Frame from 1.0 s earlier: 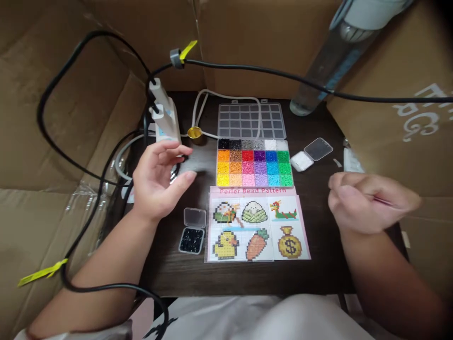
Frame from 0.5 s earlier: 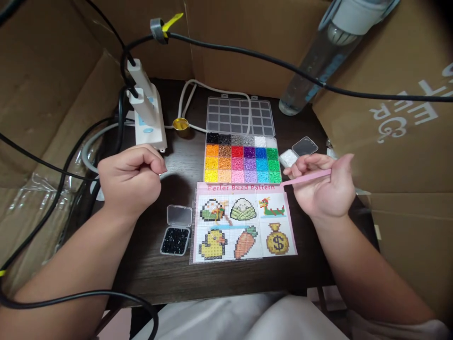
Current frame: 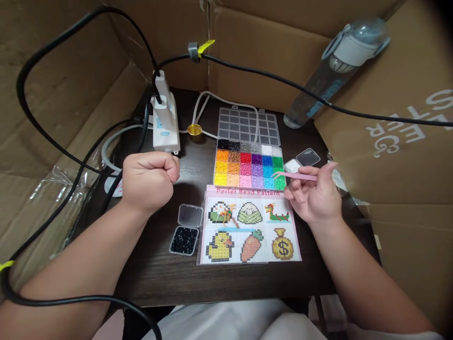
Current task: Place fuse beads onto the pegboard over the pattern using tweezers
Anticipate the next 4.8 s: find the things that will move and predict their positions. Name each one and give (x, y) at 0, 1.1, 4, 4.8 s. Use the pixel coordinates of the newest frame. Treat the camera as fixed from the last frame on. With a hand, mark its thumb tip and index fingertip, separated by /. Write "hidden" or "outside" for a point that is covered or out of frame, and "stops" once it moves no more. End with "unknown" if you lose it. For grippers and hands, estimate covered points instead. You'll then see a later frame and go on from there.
pink tweezers: (302, 177) (319, 167) (314, 174) (306, 175)
left hand: (174, 176)/(168, 184) (170, 177)/(169, 182) (166, 180)/(174, 179) (172, 186)/(160, 185)
right hand: (339, 161)/(303, 171) (330, 164)/(328, 164) (312, 177)/(309, 174) (301, 181)/(297, 178)

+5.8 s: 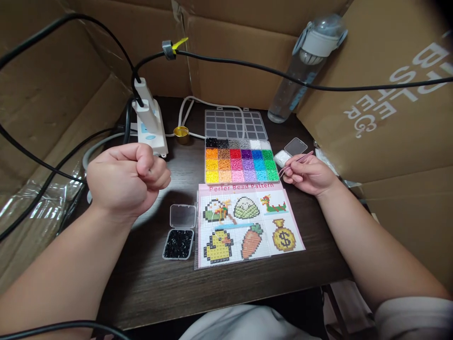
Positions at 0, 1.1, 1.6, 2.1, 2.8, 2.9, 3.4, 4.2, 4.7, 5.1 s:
pink tweezers: (297, 161) (297, 161) (298, 161) (296, 162) (250, 199) (250, 198) (248, 198) (257, 189) (274, 178) (244, 196)
left hand: (154, 179)/(140, 175) (159, 180)/(146, 176) (161, 181)/(147, 178) (164, 178)/(148, 180) (168, 176)/(152, 179) (168, 176)/(152, 178) (170, 175)/(153, 179) (173, 175)/(153, 180) (175, 166)/(155, 182) (177, 172)/(155, 183)
right hand: (291, 166)/(288, 165) (291, 166)/(288, 165) (289, 167)/(287, 165) (287, 168)/(285, 163) (236, 204)/(229, 201) (236, 204)/(229, 201) (236, 205)/(229, 203) (245, 193)/(240, 193) (258, 182)/(257, 184) (233, 202)/(228, 202)

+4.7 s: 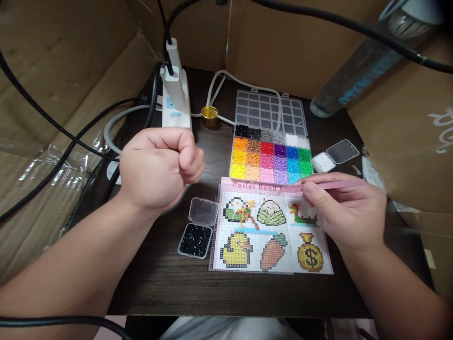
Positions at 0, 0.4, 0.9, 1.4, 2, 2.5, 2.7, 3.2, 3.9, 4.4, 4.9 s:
pink tweezers: (323, 186) (278, 201) (279, 199) (319, 188) (275, 201) (308, 187) (316, 187) (355, 163) (364, 163) (373, 166) (383, 170)
left hand: (206, 153)/(181, 170) (208, 161)/(182, 171) (206, 164)/(183, 172) (200, 168)/(185, 172) (199, 178)/(189, 179) (194, 175)/(185, 175) (193, 175)/(186, 173) (193, 170)/(182, 168) (294, 296)/(313, 259) outside/(342, 325) (310, 308)/(327, 281)
right hand: (297, 186)/(295, 188) (261, 204)/(257, 204) (267, 199)/(264, 200) (295, 189)/(293, 186) (259, 204)/(255, 204) (284, 190)/(283, 189) (297, 188)/(297, 188) (346, 158)/(340, 167) (355, 163)/(361, 162) unknown

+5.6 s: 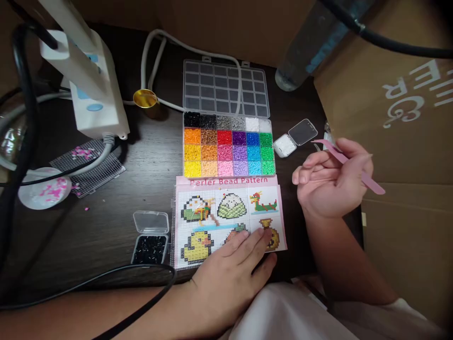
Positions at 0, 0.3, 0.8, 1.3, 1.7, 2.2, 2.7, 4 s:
pink tweezers: (348, 163) (351, 161) (339, 162) (326, 153) (319, 157) (319, 158) (319, 165) (306, 171)
right hand: (363, 149)/(337, 142) (387, 144)/(340, 141) (403, 139)/(320, 149) (354, 129)/(312, 143) (346, 135)/(316, 153) (356, 139)/(317, 154) (323, 151)/(310, 160) (289, 168)/(291, 164)

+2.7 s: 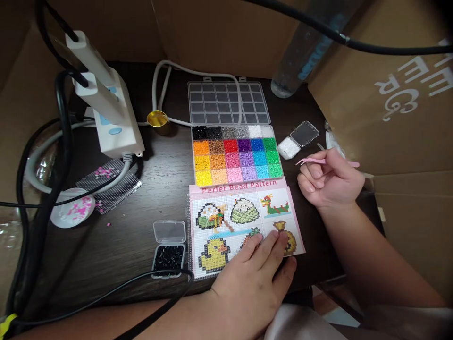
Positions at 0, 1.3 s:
pink tweezers: (327, 161) (316, 168)
right hand: (329, 148)/(318, 157) (298, 166)/(300, 163)

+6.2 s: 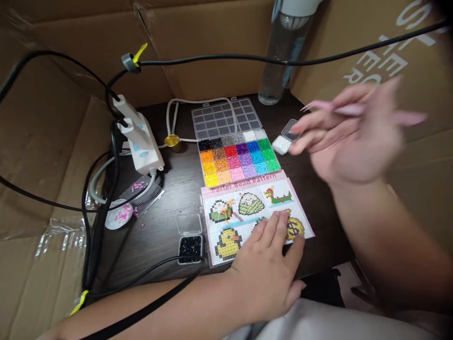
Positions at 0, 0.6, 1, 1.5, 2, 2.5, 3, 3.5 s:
pink tweezers: (361, 111) (305, 145) (296, 148) (293, 156) (281, 148) (265, 171) (259, 183) (256, 181)
left hand: (308, 288)/(302, 235) (317, 269)/(296, 227) (318, 280)/(311, 239) (315, 279)/(302, 241) (309, 277)/(301, 239) (308, 273)/(302, 238) (310, 271)/(301, 241) (306, 265)/(302, 242)
right hand: (378, 82)/(328, 106) (317, 124)/(287, 140) (308, 128)/(280, 147) (303, 128)/(284, 157) (261, 149)/(265, 153) (248, 175)/(248, 181) (247, 182)/(247, 192) (247, 181)/(245, 187)

